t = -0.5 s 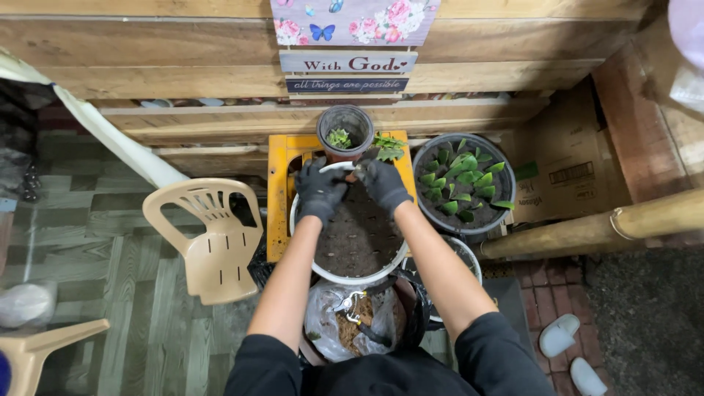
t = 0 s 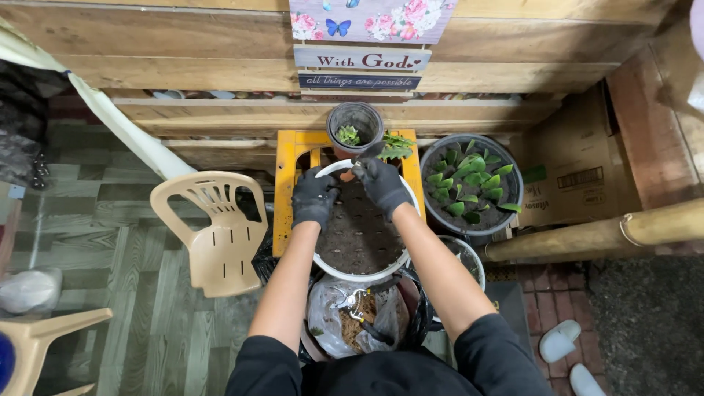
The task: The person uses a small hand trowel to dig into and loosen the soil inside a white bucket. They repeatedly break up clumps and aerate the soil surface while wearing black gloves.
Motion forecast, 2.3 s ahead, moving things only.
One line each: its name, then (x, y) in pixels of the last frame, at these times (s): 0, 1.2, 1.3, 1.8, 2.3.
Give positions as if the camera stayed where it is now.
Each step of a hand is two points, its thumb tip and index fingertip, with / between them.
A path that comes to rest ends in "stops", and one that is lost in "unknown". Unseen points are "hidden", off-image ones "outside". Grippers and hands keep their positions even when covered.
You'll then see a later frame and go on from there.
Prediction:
small hand trowel: (367, 155) (346, 169) (347, 165) (357, 148) (366, 148)
left hand: (335, 192)/(334, 183) (304, 178)/(306, 166) (304, 178)/(306, 166) (314, 183)/(320, 172) (335, 193)/(331, 177)
right hand: (354, 171)/(356, 164) (337, 179)/(338, 177) (335, 177)/(336, 174) (342, 169)/(343, 167) (353, 163)/(356, 163)

